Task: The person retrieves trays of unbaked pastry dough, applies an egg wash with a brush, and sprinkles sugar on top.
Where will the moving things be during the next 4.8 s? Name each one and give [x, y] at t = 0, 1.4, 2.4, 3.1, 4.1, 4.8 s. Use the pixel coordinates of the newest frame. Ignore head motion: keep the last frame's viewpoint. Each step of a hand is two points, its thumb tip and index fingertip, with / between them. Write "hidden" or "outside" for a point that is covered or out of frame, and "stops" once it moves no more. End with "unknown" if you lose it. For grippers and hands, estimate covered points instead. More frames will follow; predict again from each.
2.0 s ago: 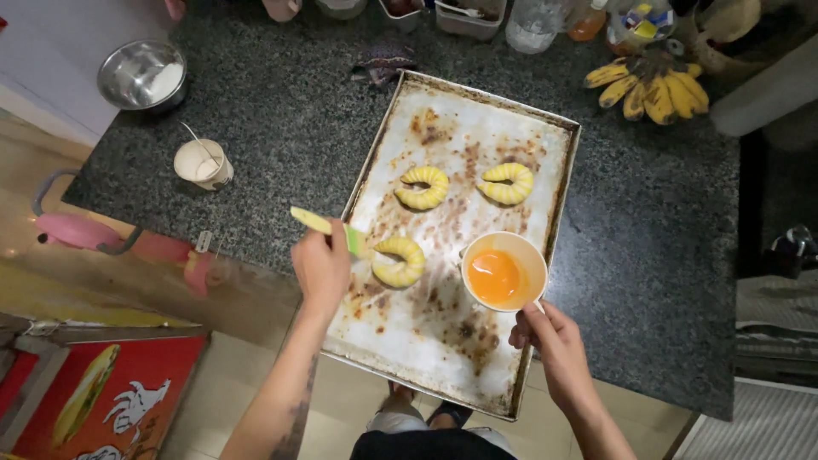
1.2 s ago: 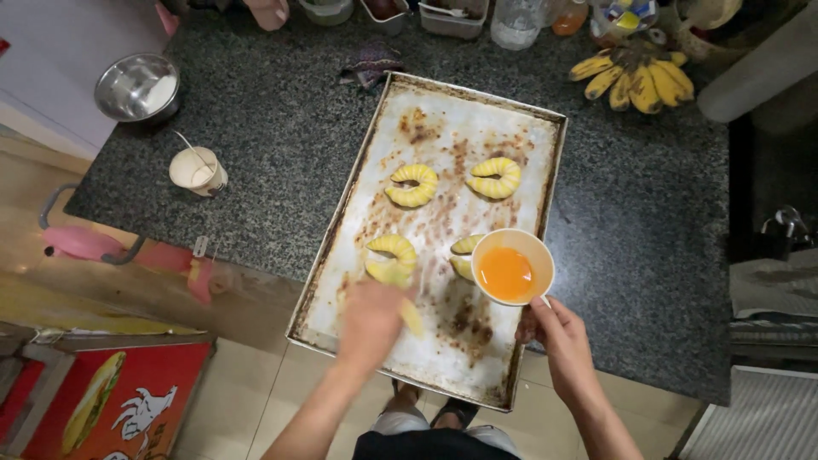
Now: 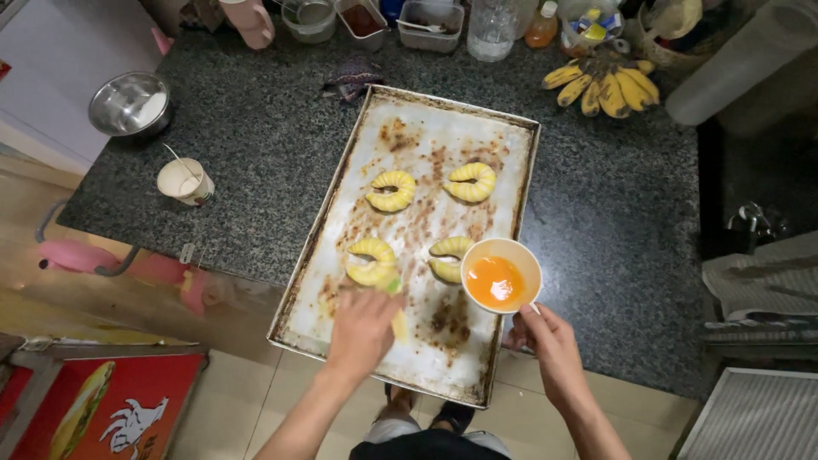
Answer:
yellow and green pastry brush: [396, 304] [517, 247] [438, 152] [436, 184] [475, 222] [412, 185]
cream cup of egg wash: [501, 275] [516, 292] [534, 274] [531, 274] [560, 283] [563, 282]
left hand: [376, 306]/[402, 294] [531, 256]/[504, 267] [446, 148]/[449, 155] [446, 177]/[447, 180] [463, 208]/[457, 217] [424, 179]/[428, 183]
right hand: [527, 309]/[519, 329] [544, 325]/[540, 347] [555, 312]/[536, 324] [554, 308]/[537, 324] [582, 319]/[565, 336] [585, 317]/[568, 335]

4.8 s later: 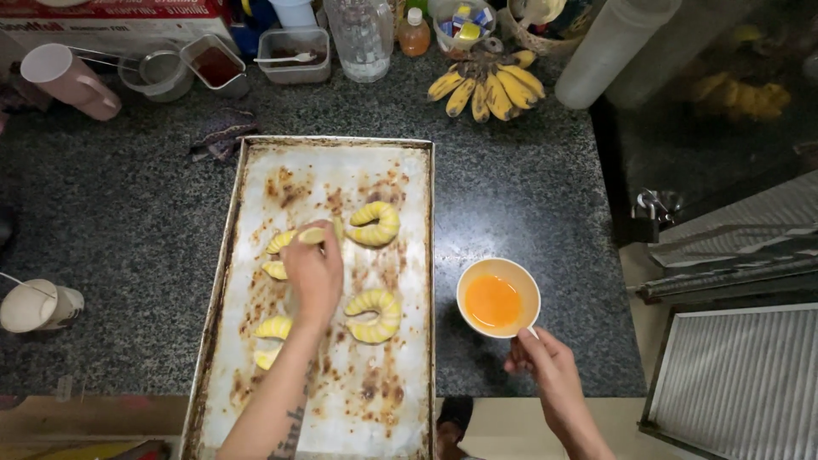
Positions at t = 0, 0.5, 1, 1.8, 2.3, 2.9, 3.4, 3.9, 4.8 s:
yellow and green pastry brush: [320, 234] [405, 252] [396, 253] [385, 297] [267, 270] [339, 277] [286, 331] [391, 346] [390, 351]
cream cup of egg wash: [498, 298] [492, 305] [450, 300] [404, 309] [448, 295] [457, 305] [469, 302] [480, 309] [504, 304]
left hand: [330, 226]/[338, 226] [388, 238]/[389, 244] [425, 266]/[431, 269] [383, 311]/[375, 294] [270, 268]/[280, 264] [337, 276]/[348, 277] [297, 325]/[311, 333] [369, 357]/[395, 348] [374, 354]/[384, 355]
right hand: [526, 331]/[513, 353] [520, 338]/[506, 355] [481, 333]/[471, 349] [435, 338]/[427, 357] [481, 330]/[471, 348] [491, 333]/[485, 358] [501, 331]/[491, 353] [513, 338]/[505, 360] [534, 336]/[531, 358]

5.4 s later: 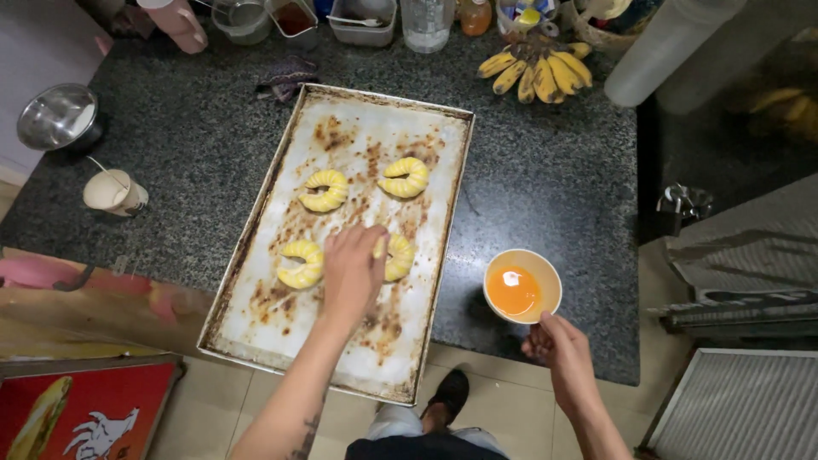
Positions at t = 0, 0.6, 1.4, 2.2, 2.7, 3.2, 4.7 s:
yellow and green pastry brush: [380, 248] [518, 270] [574, 316] [588, 296] stops
cream cup of egg wash: [523, 286] [561, 307] [589, 305] stops
metal baking tray with pastries: [348, 230] [348, 230] [348, 230] [356, 224] [297, 209] [300, 195] [300, 195]
left hand: [388, 241]/[385, 228] [535, 281]/[547, 267] [555, 334]/[600, 315] [220, 306]/[203, 291] [178, 290]/[156, 281] [245, 177]/[220, 154] outside
right hand: [547, 313]/[538, 335] [583, 337]/[565, 341] [613, 349]/[615, 350] [453, 260]/[461, 257] [369, 242]/[388, 232] [491, 181]/[483, 172] [496, 80]/[481, 88]

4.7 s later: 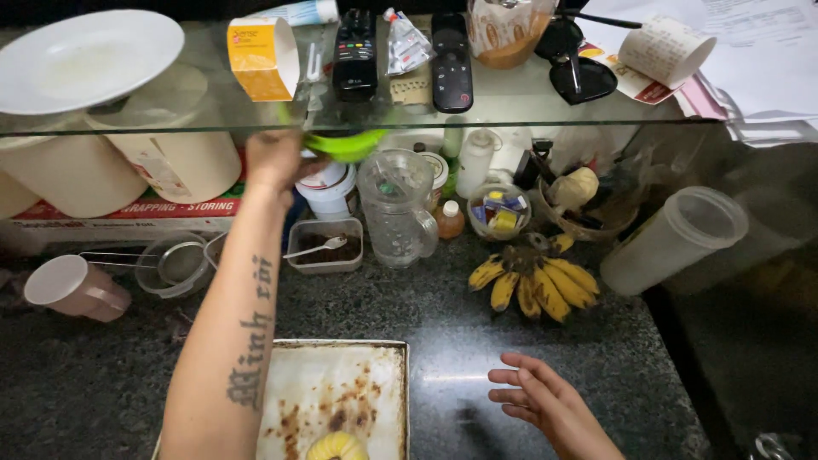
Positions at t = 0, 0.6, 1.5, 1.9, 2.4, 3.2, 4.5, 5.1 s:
green bowl with dark contents: [343, 138] [394, 159] [410, 163] stops
light blue plastic tub: [320, 169] [320, 169] [288, 145] [316, 259] outside outside outside outside
round light blue lid: hidden [306, 130] [280, 124] [313, 255] outside outside [612, 428] [612, 428]
left hand: [299, 133]/[304, 137] [350, 165]/[347, 181] [260, 145]/[268, 150] [280, 282]/[282, 291] outside outside outside outside
right hand: [527, 368]/[504, 361] [517, 364]/[496, 361] [532, 371]/[510, 369] [547, 401]/[523, 398] outside outside outside outside

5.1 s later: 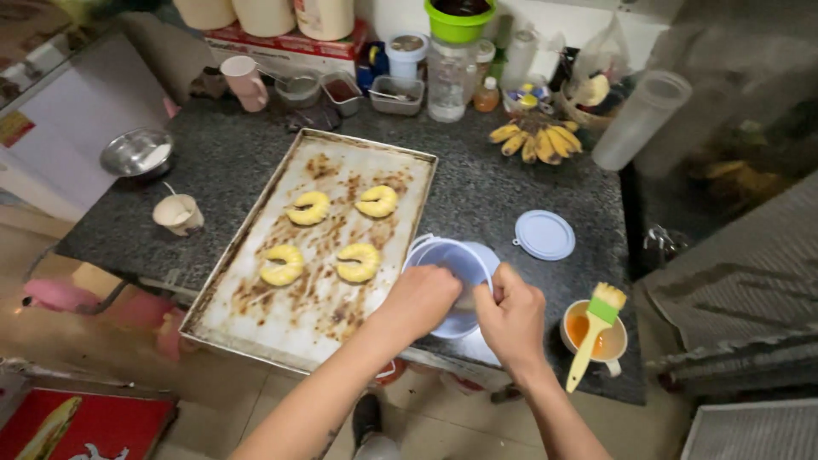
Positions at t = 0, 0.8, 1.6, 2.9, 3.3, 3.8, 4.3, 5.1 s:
light blue plastic tub: [450, 287] [347, 247] [363, 245] [346, 242] [355, 245] [350, 239] [322, 254] [349, 270]
left hand: [444, 292]/[443, 299] [290, 198]/[294, 191] [307, 196]/[312, 196] [297, 172]/[303, 167] [301, 181]/[309, 175] [305, 173]/[316, 168] [344, 272]/[343, 280] [273, 244]/[283, 238]
right hand: [482, 290]/[498, 306] [377, 252]/[384, 264] [394, 251]/[398, 263] [377, 246]/[380, 258] [384, 249]/[389, 262] [381, 245]/[383, 258] [352, 254]/[357, 267] [383, 272]/[389, 286]

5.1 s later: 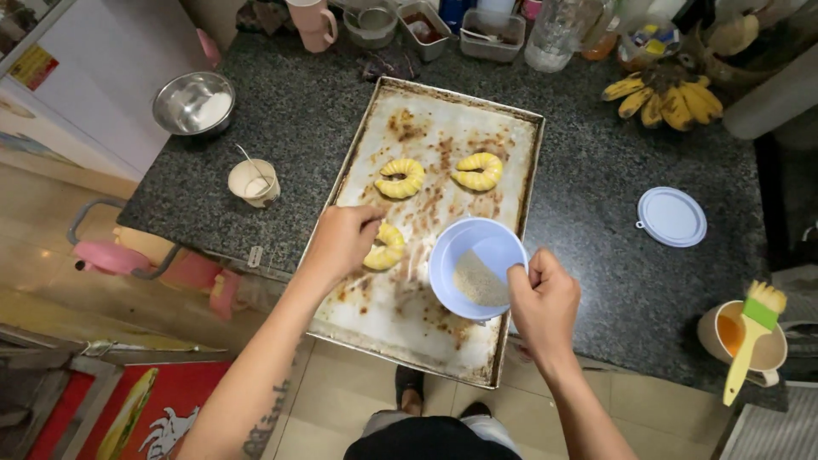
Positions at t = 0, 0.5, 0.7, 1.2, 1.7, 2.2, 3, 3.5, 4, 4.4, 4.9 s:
light blue plastic tub: [478, 268] [485, 271] [489, 273] [488, 271] [491, 269] [498, 301] [559, 309] [563, 309] [563, 307] [556, 303] [526, 307]
left hand: [377, 229]/[385, 220] [383, 225]/[393, 222] [382, 215]/[391, 213] [383, 221]/[391, 220] [425, 234]/[439, 224] [495, 306]/[489, 316] [466, 225]/[476, 223] [471, 221]/[479, 219] [463, 221]/[473, 219] [506, 250]/[523, 246] [512, 314]/[508, 325]
right hand: [520, 274]/[530, 292] [528, 280]/[538, 300] [531, 282]/[542, 301] [531, 278]/[541, 299] [533, 277]/[545, 297] [536, 306]/[555, 326] [601, 324]/[612, 344] [604, 325]/[616, 347] [605, 321]/[617, 343] [599, 317]/[610, 340] [561, 313]/[577, 334]

